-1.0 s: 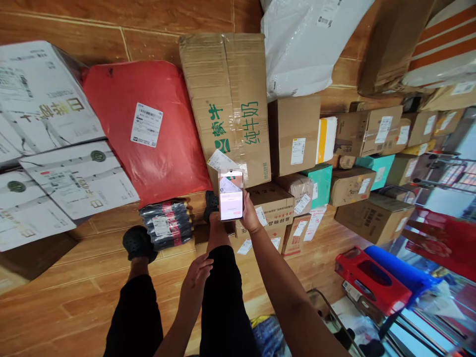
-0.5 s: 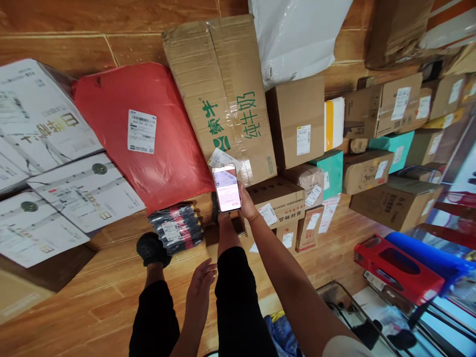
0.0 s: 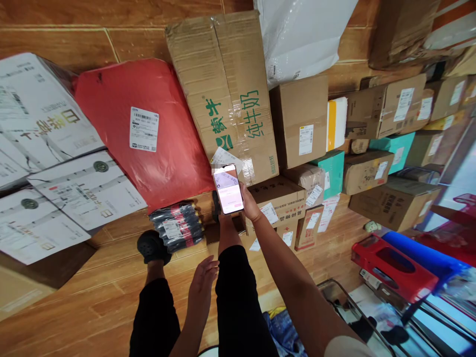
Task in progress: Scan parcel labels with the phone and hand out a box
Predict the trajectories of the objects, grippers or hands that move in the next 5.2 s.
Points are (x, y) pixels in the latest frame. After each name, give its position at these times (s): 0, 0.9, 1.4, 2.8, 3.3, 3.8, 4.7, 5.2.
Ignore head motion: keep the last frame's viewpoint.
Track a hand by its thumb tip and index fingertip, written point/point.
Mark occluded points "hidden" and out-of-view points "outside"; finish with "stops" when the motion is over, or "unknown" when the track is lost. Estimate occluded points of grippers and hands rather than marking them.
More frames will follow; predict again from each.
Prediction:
left hand: (212, 267)/(212, 257) (215, 259)/(217, 251) (214, 256)/(215, 249) (236, 184)/(226, 182) (235, 184)/(225, 182) (236, 182)/(228, 180) (238, 182)/(225, 181) (215, 181)/(224, 184)
right hand: (244, 184)/(229, 180) (239, 184)/(231, 187) (238, 178)/(231, 182) (239, 180)/(235, 179) (237, 179)/(232, 181) (238, 178)/(231, 180) (238, 174)/(230, 179) (243, 174)/(232, 182)

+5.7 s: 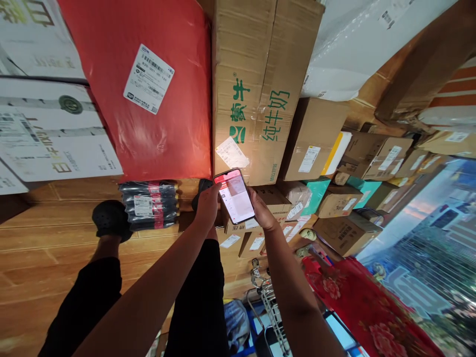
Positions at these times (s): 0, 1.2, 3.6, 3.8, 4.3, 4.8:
black smartphone: (235, 196) outside hidden hidden hidden hidden
left hand: (220, 183)/(227, 188) outside/(204, 306) unknown
right hand: (253, 191)/(237, 187) outside/(241, 326) unknown

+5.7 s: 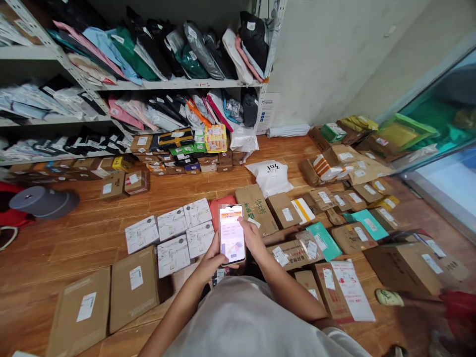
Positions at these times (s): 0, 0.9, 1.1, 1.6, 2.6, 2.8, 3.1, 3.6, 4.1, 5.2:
black smartphone: (232, 234) (231, 236) (231, 236) (232, 234) (233, 232) (236, 231) (240, 227) (243, 225) (243, 228) (246, 229)
left hand: (228, 261)/(222, 224) (225, 263)/(221, 224) (226, 263)/(219, 225) (225, 259)/(223, 224) (226, 255)/(222, 222) (228, 255)/(224, 221) (231, 251)/(228, 219) (234, 246)/(230, 216) (236, 247)/(232, 216) (237, 250)/(238, 219)
right hand: (240, 218)/(231, 226) (229, 257)/(227, 229) (242, 238)/(238, 223) (238, 259)/(234, 229) (240, 245)/(238, 223) (248, 238)/(250, 212) (259, 232)/(251, 204) (259, 232)/(250, 207) (249, 224)/(242, 200) (254, 209)/(251, 211)

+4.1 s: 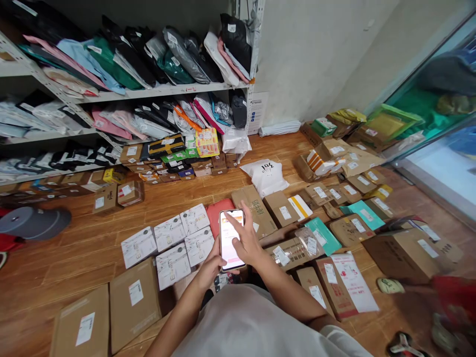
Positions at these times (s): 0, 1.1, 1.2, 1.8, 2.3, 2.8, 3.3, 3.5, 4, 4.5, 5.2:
left hand: (226, 263)/(221, 228) (227, 266)/(228, 230) (228, 266)/(229, 231) (226, 266)/(223, 230) (225, 269)/(223, 231) (229, 271)/(224, 231) (232, 259)/(222, 232) (229, 261)/(222, 231) (231, 272)/(223, 232) (229, 274)/(224, 232) (225, 271)/(222, 230)
right hand: (234, 240)/(228, 214) (242, 221)/(239, 223) (242, 220)/(238, 221) (233, 233)/(236, 222) (242, 242)/(234, 232) (241, 264)/(235, 239) (241, 262)/(235, 241) (237, 258)/(235, 240) (240, 254)/(235, 241) (242, 229)/(234, 232) (239, 241)/(231, 231)

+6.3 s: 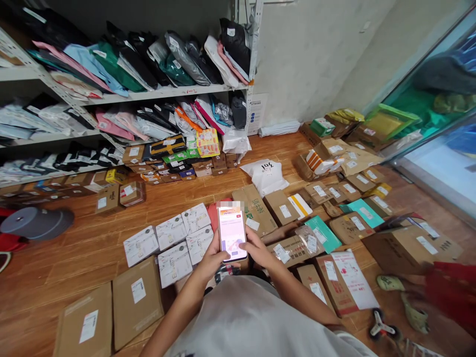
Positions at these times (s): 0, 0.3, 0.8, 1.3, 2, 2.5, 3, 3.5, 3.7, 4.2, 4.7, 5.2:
black smartphone: (233, 232) (232, 233) (233, 234) (233, 234) (234, 235) (232, 234) (230, 233) (229, 228) (230, 222) (244, 202) (255, 192) (268, 206)
left hand: (230, 258)/(225, 222) (226, 253)/(224, 224) (229, 250)/(222, 223) (228, 253)/(223, 224) (230, 262)/(226, 224) (225, 259)/(222, 224) (227, 248)/(220, 224) (228, 238)/(217, 218) (229, 232)/(219, 216) (243, 211)/(237, 202) (254, 197)/(249, 192) (260, 203)/(263, 210)
right hand: (240, 246)/(233, 229) (238, 254)/(234, 230) (235, 244)/(234, 232) (242, 243)/(234, 233) (241, 227)/(234, 226) (251, 240)/(246, 218) (252, 242)/(245, 213) (240, 234)/(236, 206) (234, 223)/(230, 200) (244, 195)/(242, 184) (260, 183)/(257, 179) (273, 200)/(264, 201)

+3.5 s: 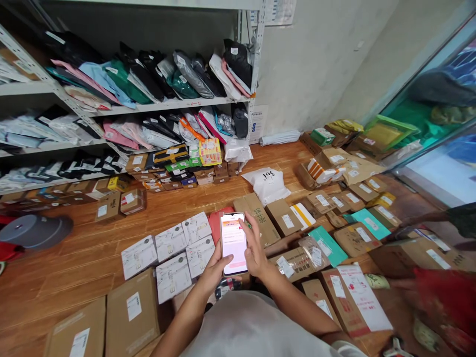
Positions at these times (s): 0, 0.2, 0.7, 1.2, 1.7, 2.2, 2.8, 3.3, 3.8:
black smartphone: (234, 244) (235, 237) (248, 215) (258, 203) (271, 216) (274, 224) (269, 225) (282, 241) (320, 205)
left hand: (234, 254)/(221, 232) (234, 247)/(223, 229) (247, 224)/(240, 213) (257, 208)/(253, 202) (263, 213)/(266, 221) (248, 219)/(248, 222) (253, 239)/(252, 245) (222, 238)/(218, 244) unknown
right hand: (247, 252)/(241, 221) (240, 239)/(236, 214) (249, 208)/(246, 195) (263, 194)/(261, 190) (276, 210)/(267, 211) (277, 221)/(272, 222) (274, 221)/(266, 221) (288, 235)/(280, 232) (327, 201)/(316, 198)

